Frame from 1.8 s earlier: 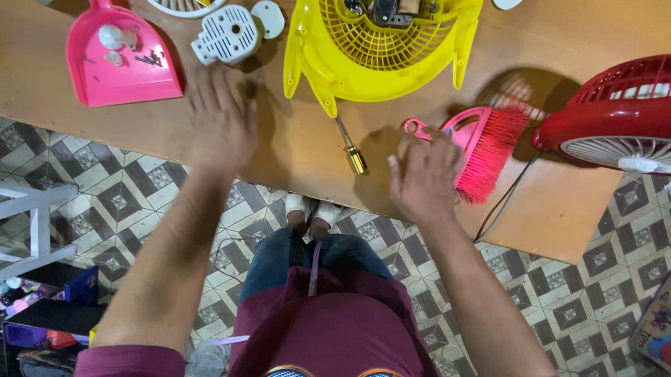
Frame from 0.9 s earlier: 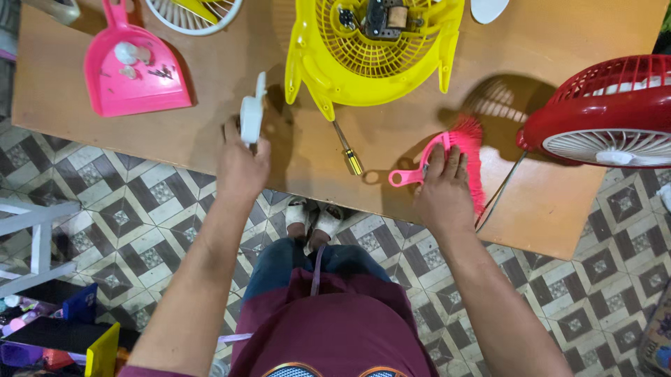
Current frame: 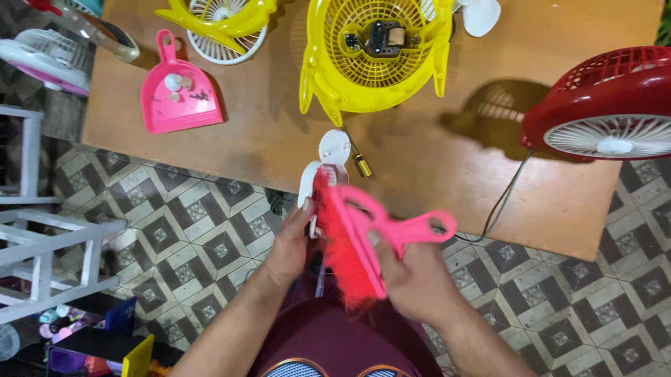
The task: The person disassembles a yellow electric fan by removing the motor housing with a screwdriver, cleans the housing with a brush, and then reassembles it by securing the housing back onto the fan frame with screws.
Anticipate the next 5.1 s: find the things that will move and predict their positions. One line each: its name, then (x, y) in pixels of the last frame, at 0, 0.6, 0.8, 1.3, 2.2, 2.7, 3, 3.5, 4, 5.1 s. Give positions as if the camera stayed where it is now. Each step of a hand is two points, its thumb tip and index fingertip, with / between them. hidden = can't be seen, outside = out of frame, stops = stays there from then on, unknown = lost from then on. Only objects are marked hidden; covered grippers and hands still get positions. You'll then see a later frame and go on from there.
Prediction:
white slotted motor housing: (324, 181) (309, 171) (313, 170) (321, 179) (304, 183) (305, 186) (304, 185) (309, 186) (306, 200) (319, 216)
pink hand brush: (362, 239) (353, 251) (358, 234) (365, 233) (346, 246) (350, 250) (339, 261) (352, 253) (392, 242) (410, 224)
left hand: (306, 203)/(330, 191) (288, 197)/(308, 180) (285, 196)/(306, 178) (294, 191)/(328, 177) (286, 194)/(308, 183) (287, 203)/(306, 173) (278, 206)/(306, 186) (281, 201)/(308, 184) (284, 195)/(322, 200) (294, 202)/(329, 209)
right hand: (381, 235)/(372, 234) (373, 243)/(366, 236) (386, 233)/(374, 235) (363, 238)/(361, 233) (355, 256)/(354, 249) (354, 258)/(349, 250) (351, 271)/(346, 245) (357, 261)/(353, 244) (385, 255)/(382, 227) (399, 238)/(402, 215)

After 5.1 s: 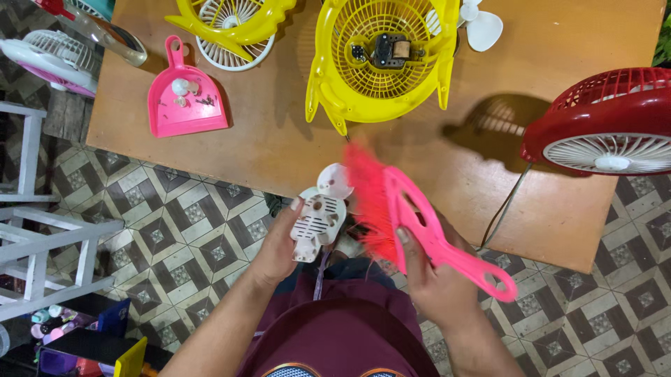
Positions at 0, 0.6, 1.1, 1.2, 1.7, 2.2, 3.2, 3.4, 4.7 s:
white slotted motor housing: (320, 215) (317, 194) (314, 208) (311, 205) (302, 195) (309, 201) (317, 195) (307, 177) (311, 216)
pink hand brush: (409, 222) (403, 235) (378, 242) (374, 237) (357, 251) (364, 243) (393, 232) (348, 255) (409, 206)
left hand: (295, 199)/(330, 208) (316, 201)/(313, 176) (302, 196)/(318, 188) (290, 189)/(313, 183) (276, 174)/(319, 178) (281, 186)/(312, 187) (275, 169)/(320, 170) (275, 162)/(318, 165) (292, 189)/(329, 207)
right hand: (398, 236)/(402, 214) (412, 239)/(404, 226) (381, 251)/(373, 240) (375, 251)/(367, 242) (367, 261)/(360, 232) (350, 269)/(348, 228) (386, 258)/(380, 226) (364, 268)/(360, 237) (399, 222)/(401, 183)

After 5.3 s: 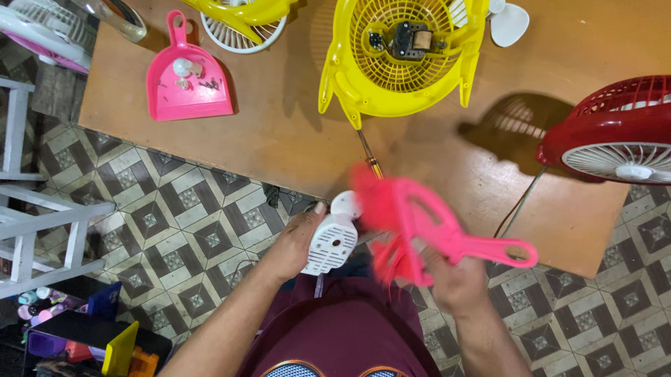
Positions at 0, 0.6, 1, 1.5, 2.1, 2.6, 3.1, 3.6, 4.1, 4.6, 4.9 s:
white slotted motor housing: (333, 237) (312, 193) (314, 196) (306, 194) (296, 220) (320, 215) (339, 201) (369, 190) (369, 195) (383, 137) (349, 78)
pink hand brush: (414, 230) (402, 251) (392, 261) (377, 247) (455, 185) (444, 183) stops
yellow fan frame with motor: (404, 41) (404, 41) (404, 41) (404, 41) (404, 41) (404, 41) (404, 41) (404, 41) (373, 59) (338, 79) (340, 79)
left hand: (319, 206)/(346, 230) (282, 176)/(320, 177) (275, 173)/(319, 171) (270, 176)/(323, 173) (273, 210)/(302, 195) (296, 199)/(312, 187) (328, 190)/(344, 185) (299, 122)/(307, 114) (307, 117)/(308, 132) (280, 143)/(284, 153) (272, 146)/(278, 155)
right hand: (420, 235)/(417, 213) (396, 261)/(396, 230) (386, 271)/(380, 237) (379, 267)/(378, 232) (447, 218)/(462, 175) (408, 226)/(429, 193) (332, 230)/(361, 182) (363, 213)/(398, 175) (364, 220)/(400, 179) (384, 171)/(420, 109) (358, 109)/(374, 36)

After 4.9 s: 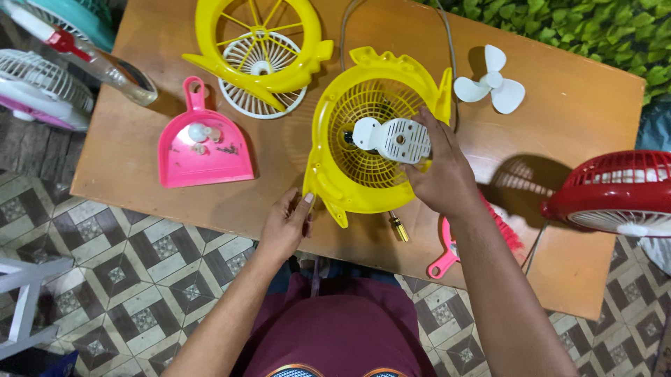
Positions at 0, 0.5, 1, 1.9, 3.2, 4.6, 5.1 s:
white slotted motor housing: (397, 139) (381, 133) (380, 134) (378, 136) (371, 135) stops
left hand: (310, 197)/(312, 205) (299, 202)/(306, 214) (297, 201)/(305, 209) (304, 204)/(309, 208) (294, 204)/(300, 208) (182, 168)/(173, 171) (244, 178)/(248, 168)
right hand: (404, 167)/(425, 107) (392, 156)/(403, 98) (395, 153)/(401, 97) (386, 156)/(390, 96) (440, 197)/(453, 186) (396, 235)/(408, 228) (398, 234)/(409, 228)

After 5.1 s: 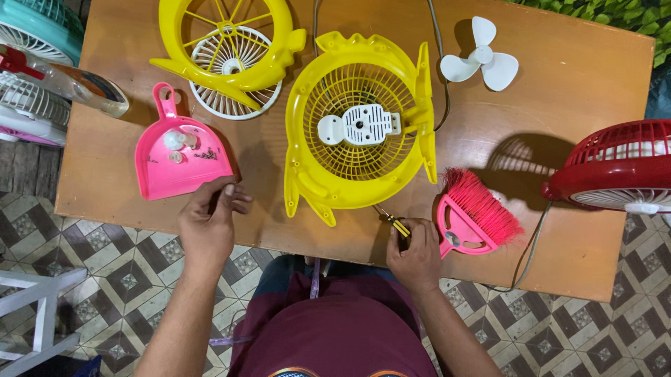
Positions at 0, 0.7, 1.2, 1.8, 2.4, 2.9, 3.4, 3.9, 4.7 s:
yellow and black screwdriver: (394, 222) (400, 219) (405, 215) (407, 214) (406, 219) (483, 161) (347, 112) (336, 114) (336, 116)
yellow fan frame with motor: (359, 123) (359, 123) (359, 123) (359, 123) (359, 123) (360, 128) (359, 138) stops
small metal screw: (235, 184) (338, 118) hidden hidden (332, 123) (332, 123) hidden hidden hidden
left hand: (231, 187)/(235, 176) (339, 118)/(339, 113) (344, 113)/(343, 115) (343, 116)/(340, 118) (319, 114)/(311, 82) (309, 191)/(313, 201) (309, 203)/(315, 211) (309, 204)/(315, 213) (311, 205)/(316, 217)
right hand: (395, 230)/(405, 223) (398, 228)/(410, 220) (402, 226)/(413, 218) (404, 225)/(416, 216) (408, 231)/(416, 222) (477, 174)/(499, 155) (344, 121)/(357, 105) (337, 121)/(350, 103) (336, 124)/(348, 106)

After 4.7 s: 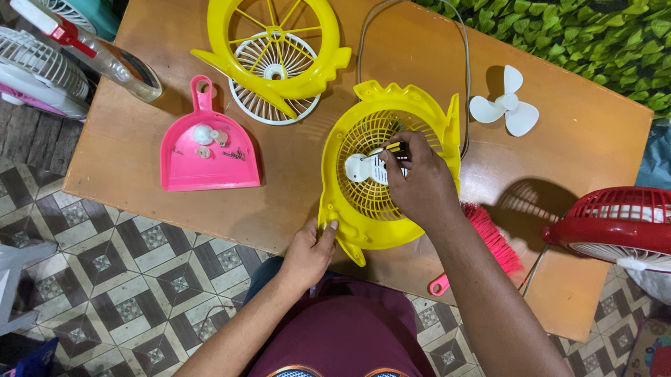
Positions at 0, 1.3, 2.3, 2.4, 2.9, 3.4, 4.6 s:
yellow and black screwdriver: (386, 150) hidden hidden hidden hidden (435, 185) (459, 242)
left hand: (335, 225)/(337, 237) (331, 224)/(330, 228) (329, 223)/(327, 211) (330, 223)/(328, 215) (328, 223)/(325, 217) (295, 219)/(294, 223) (210, 196)/(217, 195)
right hand: (383, 156)/(396, 140) (371, 145)/(378, 110) (367, 159)/(365, 116) (363, 154)/(368, 121) (365, 158)/(373, 121) (441, 189)/(464, 152) (480, 258)/(482, 231)

